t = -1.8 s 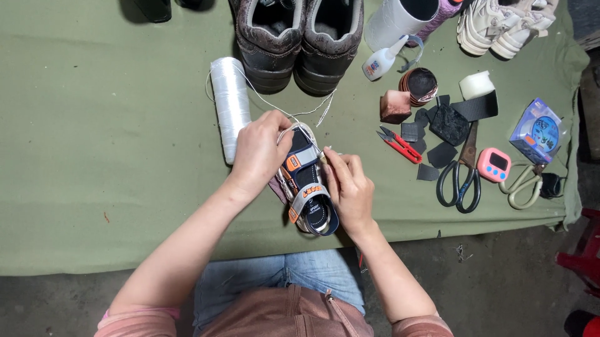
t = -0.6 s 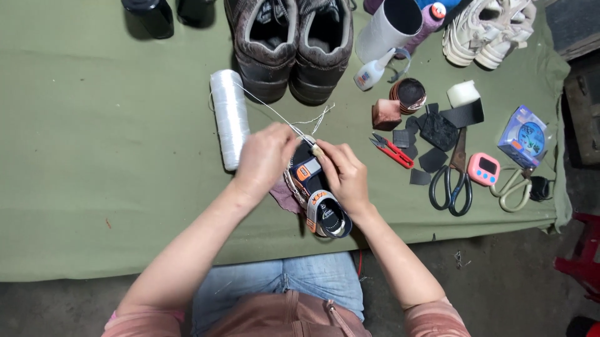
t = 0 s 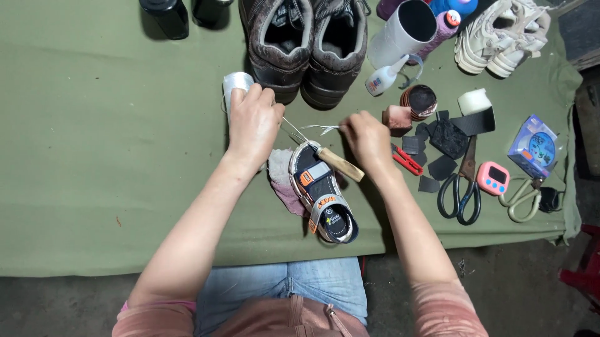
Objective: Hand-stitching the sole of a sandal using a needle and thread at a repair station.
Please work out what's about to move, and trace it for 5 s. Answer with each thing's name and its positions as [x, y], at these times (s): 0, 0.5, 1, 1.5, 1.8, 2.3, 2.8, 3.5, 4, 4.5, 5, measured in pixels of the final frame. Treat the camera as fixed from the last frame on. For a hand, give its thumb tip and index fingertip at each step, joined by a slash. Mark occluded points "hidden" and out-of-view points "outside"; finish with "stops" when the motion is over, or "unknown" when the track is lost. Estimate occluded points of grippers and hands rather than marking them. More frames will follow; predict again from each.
child's navy and orange sandal: [322, 192] [322, 192] [319, 190] [306, 188] [296, 172] [289, 184] [280, 176] [282, 182] [282, 187] [275, 190] [280, 198]
wooden-handled awl: [336, 161] [336, 161] [328, 155] [327, 157] [323, 144] [317, 143] [309, 155] [315, 157] [314, 181] [313, 179] [315, 191]
white thread strand: [302, 133] [300, 131] [302, 130] [307, 120] [313, 100] [319, 95] [310, 101] [316, 132] [318, 138] [322, 143] [322, 143]
left hand: [278, 106]/[273, 114] [283, 135]/[277, 131] [291, 128]/[289, 126] [293, 124]/[294, 125] [300, 96]/[300, 105] [309, 97]/[304, 101] [302, 98]/[299, 106] [304, 112]/[307, 118] [306, 124]/[307, 129] [289, 134]/[284, 102] [295, 154]/[292, 130]
right hand: [344, 127]/[349, 126] [372, 143]/[386, 116] [327, 163]/[328, 148] [327, 161]/[328, 145] [323, 149]/[327, 131] [318, 150]/[319, 135] [313, 141]/[309, 126] [313, 161]/[317, 147] [309, 173]/[313, 160] [303, 170]/[303, 157] [297, 174]/[302, 169]

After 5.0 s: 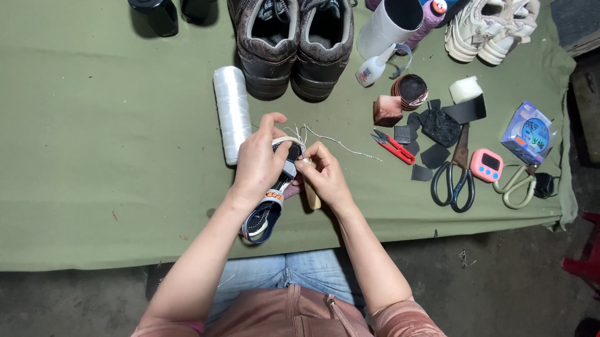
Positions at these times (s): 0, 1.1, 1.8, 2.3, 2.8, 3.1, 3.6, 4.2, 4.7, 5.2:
child's navy and orange sandal: [275, 190] [274, 176] [283, 177] [288, 178] [298, 179] stops
wooden-handled awl: [309, 183] [309, 203] [313, 161] [314, 155] [320, 154] [320, 153] [314, 153] stops
white thread strand: [314, 135] [316, 142] [305, 130] stops
left hand: [288, 146]/[284, 122] [271, 122]/[275, 112] [281, 128]/[284, 120] [286, 129]/[289, 123] [292, 132]/[294, 126] [292, 132]/[293, 127] [292, 135]/[292, 131] [283, 121]/[292, 109] [285, 124]/[287, 117] [285, 130]/[285, 103]
right hand: [291, 166]/[295, 161] [290, 190]/[298, 189] [314, 161]/[310, 158] [315, 154]/[313, 154] [320, 156]/[318, 156] [320, 155]/[318, 157] [311, 153]/[314, 150] [309, 159]/[312, 150] [309, 162]/[311, 152] [314, 159]/[310, 150]

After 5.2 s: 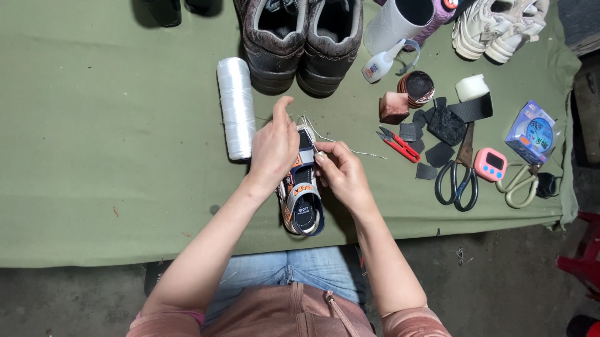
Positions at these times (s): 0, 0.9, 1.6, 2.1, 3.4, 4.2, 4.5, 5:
left hand: [290, 127]/[290, 99] [283, 120]/[286, 118] [290, 128]/[289, 125] [291, 127]/[294, 123] [300, 134]/[308, 133] [295, 129]/[302, 127] [292, 130]/[298, 116] [283, 133]/[288, 119]
right hand: [318, 157]/[314, 147] [312, 158]/[310, 145] [314, 158]/[312, 146] [314, 161]/[315, 146] [323, 170]/[319, 149] [324, 168]/[316, 144] [328, 175]/[323, 147] [327, 156]/[315, 146]

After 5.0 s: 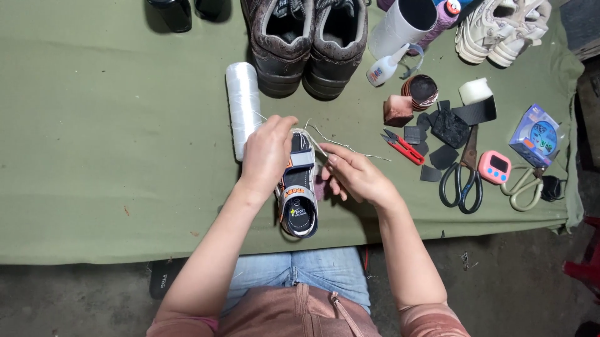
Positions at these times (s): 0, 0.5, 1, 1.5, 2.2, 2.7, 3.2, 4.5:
wooden-handled awl: [325, 156] [377, 136] stops
white thread strand: [319, 134] [314, 130] [310, 130] [299, 126] [311, 131] [317, 127] [313, 123] [310, 130]
left hand: [289, 135]/[295, 122] [293, 150]/[296, 131] [296, 122]/[300, 121] [294, 121]/[297, 119] [291, 131]/[302, 127] [301, 130]/[312, 127] [308, 127]/[311, 125] [307, 130]/[307, 127]
right hand: [333, 158]/[320, 148] [325, 137]/[324, 109] [321, 125]/[315, 117] [301, 132]/[298, 129] [315, 141]/[313, 132] [322, 123]/[316, 124] [315, 126]/[309, 127] [312, 127]/[304, 133]

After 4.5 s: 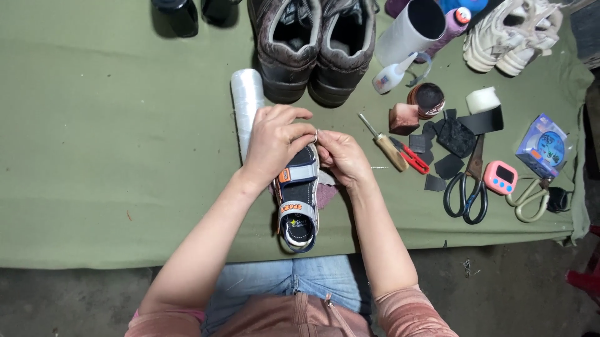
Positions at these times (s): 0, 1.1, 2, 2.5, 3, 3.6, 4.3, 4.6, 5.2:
white thread strand: [316, 135] [319, 125] [312, 127] [311, 131] [306, 121] [310, 135] [320, 146] [300, 136] [301, 136]
left hand: [313, 134]/[314, 131] [314, 131]/[316, 127] [305, 137]/[300, 136] [296, 126]/[296, 100] [274, 119]/[278, 87] [294, 141]/[290, 130] [296, 131]/[301, 118] [287, 125]/[287, 110] [273, 107]/[292, 101]
right hand: [318, 131]/[309, 137] [319, 130]/[315, 126] [318, 132]/[315, 131] [324, 128]/[324, 115] [353, 124]/[339, 128] [332, 145]/[323, 140] [332, 151]/[332, 161] [359, 139]/[354, 155] [364, 135]/[364, 151]

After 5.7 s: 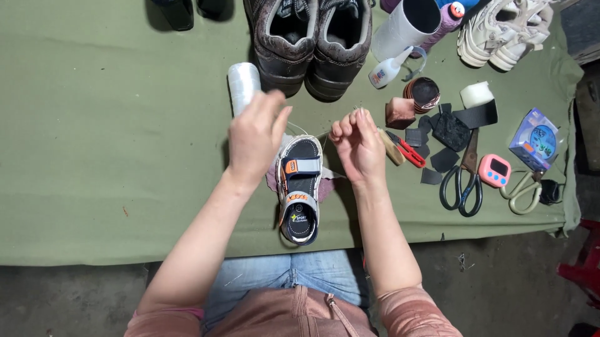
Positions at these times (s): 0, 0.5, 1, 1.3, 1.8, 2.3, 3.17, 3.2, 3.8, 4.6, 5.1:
child's navy and orange sandal: [299, 189] [336, 177] [337, 184] [328, 185] [331, 182] [329, 183] [329, 176] stops
wooden-handled awl: [391, 149] [391, 149] [391, 149] [391, 149] [391, 149] [391, 149] [389, 142] [392, 145] [337, 151] [336, 148] [333, 144]
white thread strand: [307, 133] [310, 124] [327, 132] [327, 146] [306, 158] [297, 159] [340, 127] stops
left hand: [289, 111]/[284, 95] [315, 141]/[309, 141] [315, 116]/[327, 124] [305, 108]/[313, 124] [299, 106]/[299, 128] [292, 106]/[294, 125] [309, 157]/[280, 111] [308, 156]/[282, 112] [304, 157]/[298, 144] stops
right hand: [362, 112]/[355, 122] [350, 66]/[345, 73] [364, 126]/[352, 130] [372, 151]/[362, 155] [290, 202]/[291, 207] [280, 206]/[285, 210] [391, 156]/[395, 142] [394, 158]/[398, 145] [341, 169]/[340, 155] [341, 165]/[340, 151] [338, 161]/[335, 149]

